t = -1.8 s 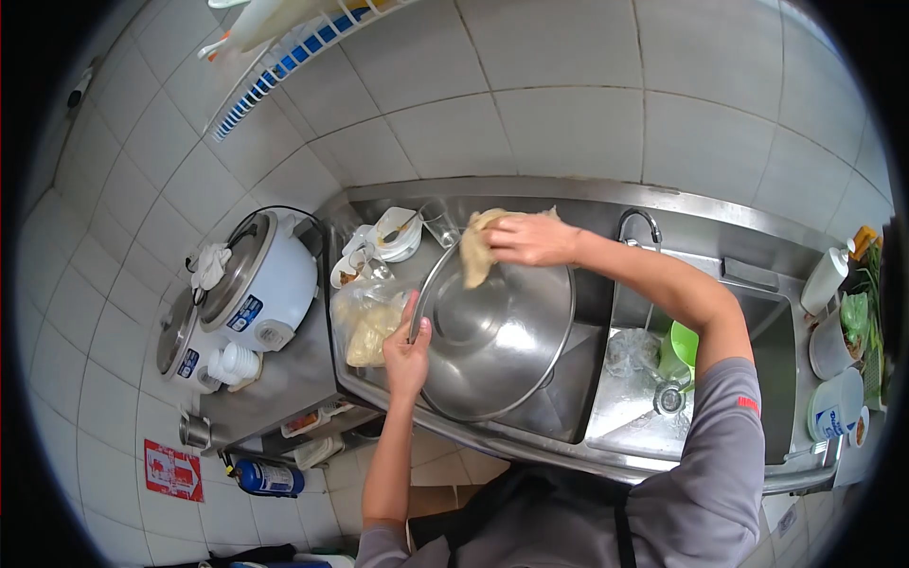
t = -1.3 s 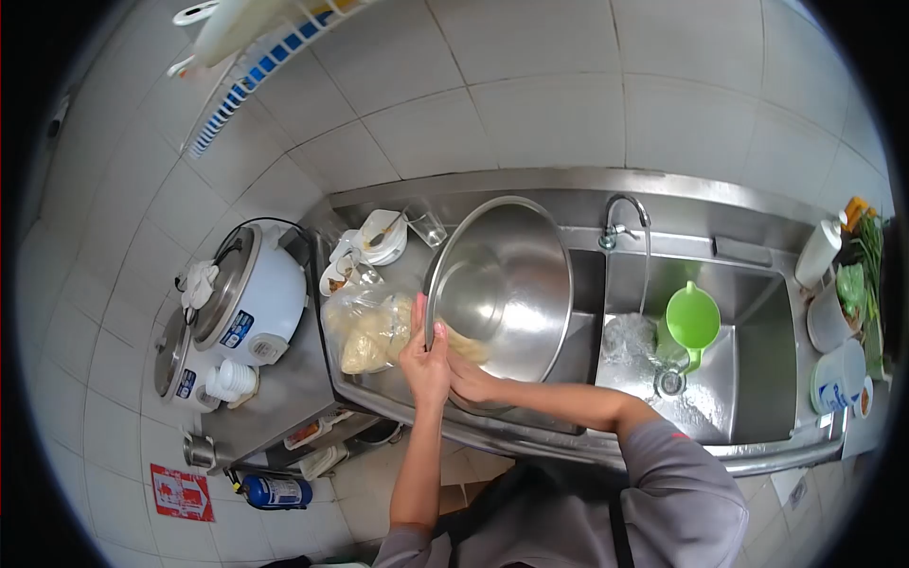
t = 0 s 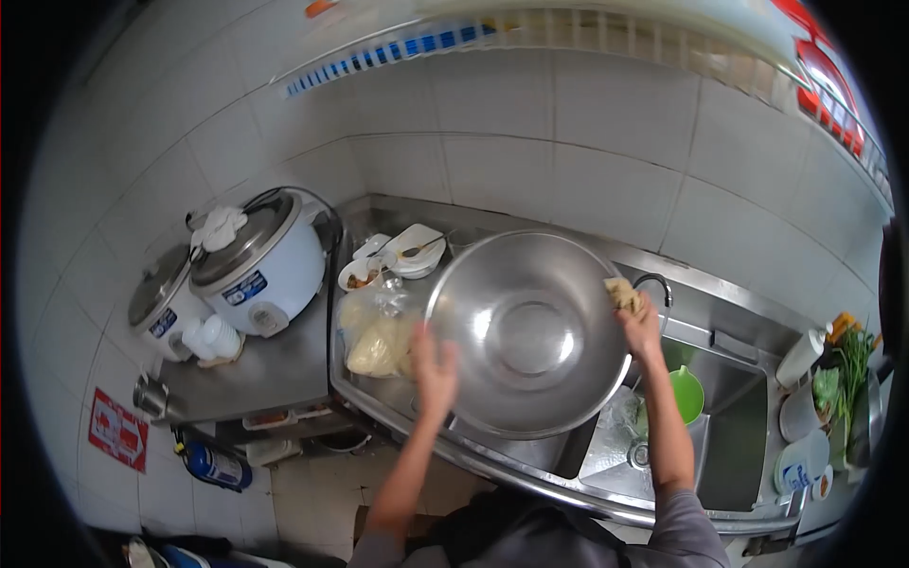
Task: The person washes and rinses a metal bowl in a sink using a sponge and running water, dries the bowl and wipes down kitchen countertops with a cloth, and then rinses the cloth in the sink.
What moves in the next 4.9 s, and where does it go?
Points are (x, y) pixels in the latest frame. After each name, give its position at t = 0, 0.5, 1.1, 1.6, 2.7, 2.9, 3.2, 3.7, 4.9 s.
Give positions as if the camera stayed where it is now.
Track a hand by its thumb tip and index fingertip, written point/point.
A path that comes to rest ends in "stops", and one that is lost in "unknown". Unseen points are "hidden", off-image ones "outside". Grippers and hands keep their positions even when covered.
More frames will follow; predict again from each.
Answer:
large steel mixing bowl: (528, 334) (508, 328) (515, 365) (460, 313) (183, 481) (171, 478) (175, 466) (165, 449) (131, 457)
tan cloth: (622, 294) (534, 285) (529, 334) (525, 373) (272, 350) (252, 360) (252, 360) (252, 360) (168, 393)
left hand: (462, 352)/(439, 326) (504, 336)/(515, 346) (424, 355)/(430, 382) (428, 319)/(446, 336) (181, 516)/(175, 514) (170, 505)/(166, 510) (168, 491)/(165, 499) (154, 463)/(156, 479) (125, 478)/(121, 479)
right hand: (617, 311)/(624, 300) (544, 309)/(558, 296) (613, 313)/(587, 314) (530, 389)/(538, 365) (263, 372)/(268, 349) (243, 336)/(257, 311) (249, 298)/(272, 273) (252, 288)/(273, 263) (174, 402)/(170, 389)

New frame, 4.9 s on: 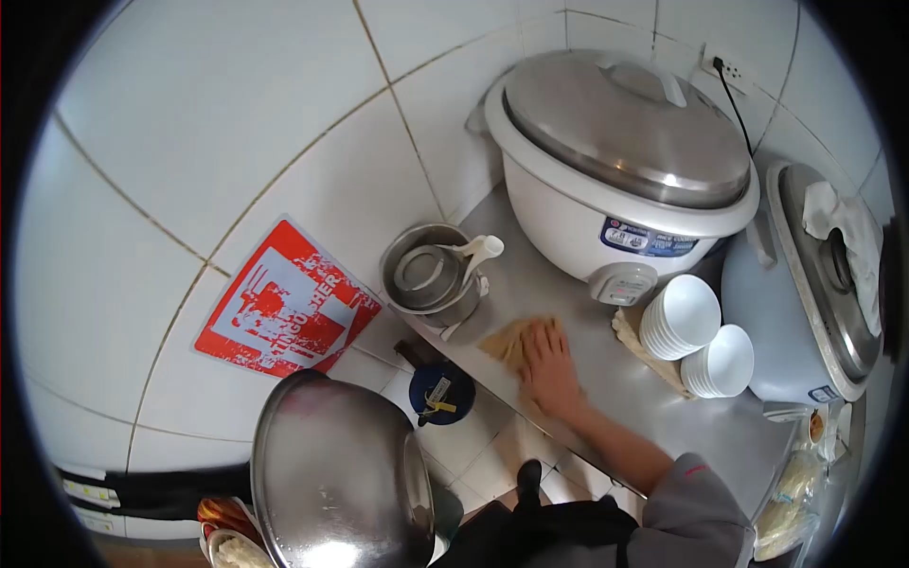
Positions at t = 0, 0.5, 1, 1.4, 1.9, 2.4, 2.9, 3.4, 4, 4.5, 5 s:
large steel mixing bowl: (341, 476) (425, 534) outside outside outside (717, 562) (716, 499) (709, 492) (721, 497) (756, 472) (756, 472)
tan cloth: (517, 344) (606, 374) (681, 398) (727, 411) (746, 428) (767, 502) (763, 550) (729, 469) hidden hidden hidden

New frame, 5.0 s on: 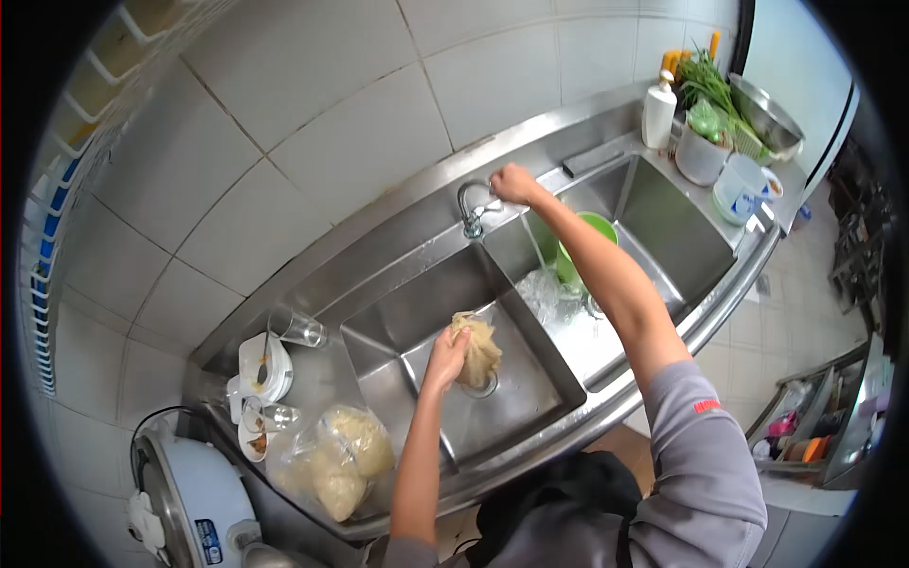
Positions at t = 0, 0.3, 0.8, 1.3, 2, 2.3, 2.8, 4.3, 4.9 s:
tan cloth: (476, 349) (481, 289) (485, 278) (481, 284) (472, 331) (508, 348) (502, 354) hidden (655, 351)
left hand: (464, 332)/(462, 325) (461, 269)/(463, 262) (484, 256)/(484, 250) (472, 269)/(481, 260) (451, 326)/(464, 328) (492, 343)/(501, 340) (498, 354)/(503, 345) (535, 430)/(542, 427) (593, 379)/(603, 368)
right hand: (487, 184)/(489, 187) (460, 231)/(456, 243) (482, 218)/(486, 225) (477, 204)/(481, 197) (495, 325)/(493, 317) (522, 327)/(521, 333) (516, 351)/(518, 338) (491, 397)/(484, 396) (643, 378)/(639, 375)

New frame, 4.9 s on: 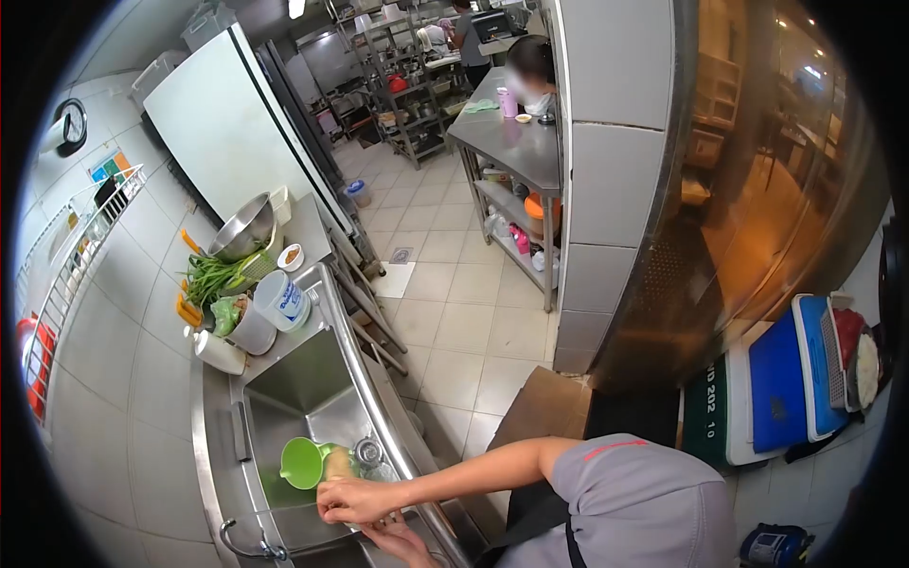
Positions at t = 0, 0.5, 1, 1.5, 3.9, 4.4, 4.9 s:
tan cloth: (342, 476) (386, 508) (393, 476) hidden (411, 459) stops
left hand: (365, 525)/(364, 511) (373, 503)/(379, 499) (374, 474)/(373, 472) (406, 466)/(394, 461) unknown
right hand: (331, 516)/(333, 514) (367, 499)/(360, 494) (400, 470)/(390, 465) (408, 464)/(409, 458) unknown

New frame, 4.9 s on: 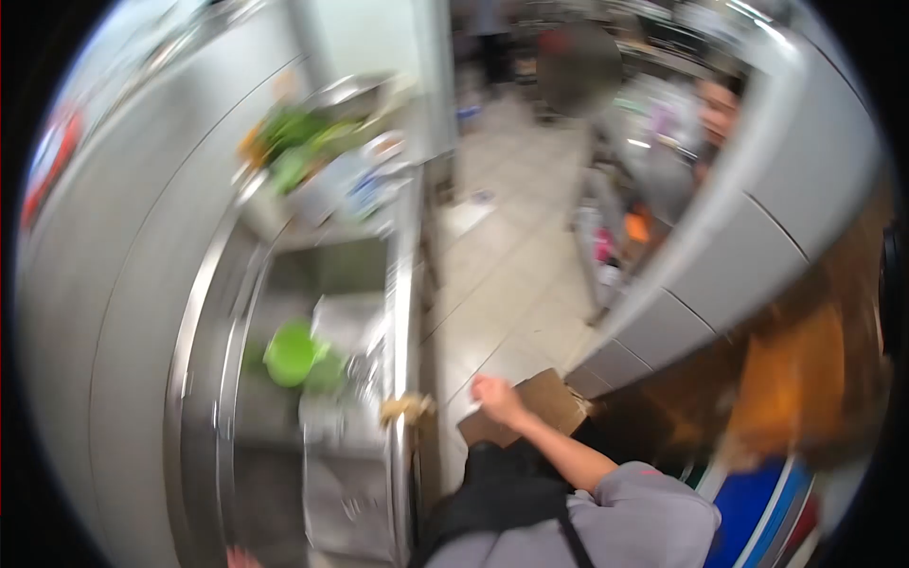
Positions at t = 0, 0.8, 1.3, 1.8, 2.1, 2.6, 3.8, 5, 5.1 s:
left hand: (249, 551)/(238, 541) outside unknown
right hand: (480, 385)/(477, 396) (357, 450)/(363, 455) unknown

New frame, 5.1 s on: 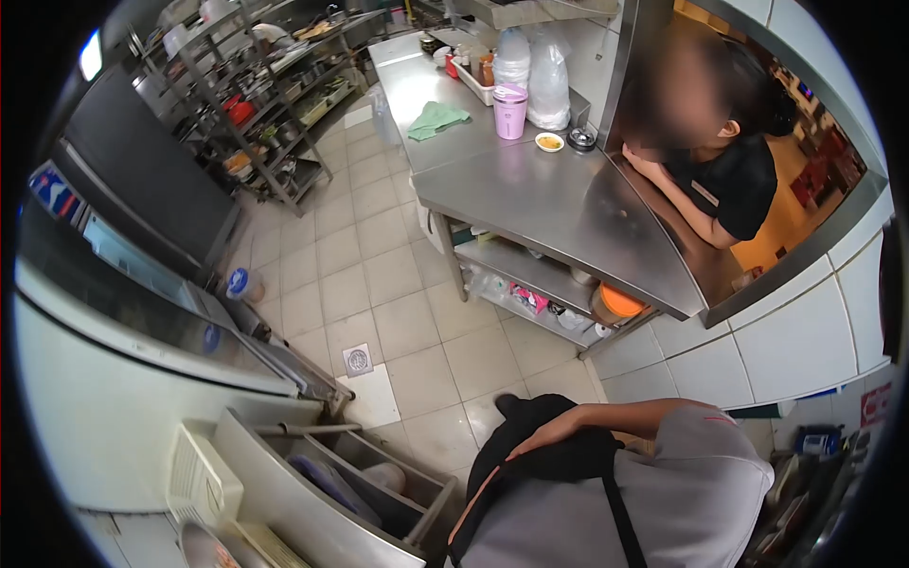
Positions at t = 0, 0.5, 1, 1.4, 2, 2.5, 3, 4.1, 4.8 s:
light green cloth: (438, 119) (438, 119) (434, 119) (605, 255) (422, 107) (414, 66) (366, 48) (378, 22) (389, 105)
left hand: (468, 499)/(467, 494) (383, 411)/(386, 414) (344, 327)/(346, 334) (309, 267)/(310, 271) (336, 190)/(338, 193) (314, 198)/(315, 200) (302, 142)/(304, 147) (319, 97)/(319, 102) (353, 100)/(357, 103)
right hand: (522, 451)/(511, 457) (432, 254)/(428, 251) (422, 121)/(436, 112) (587, 251)/(598, 252) (409, 109)/(424, 99) (402, 65)/(417, 61) (371, 44)/(375, 44) (386, 18)/(388, 19) (379, 104)/(384, 107)

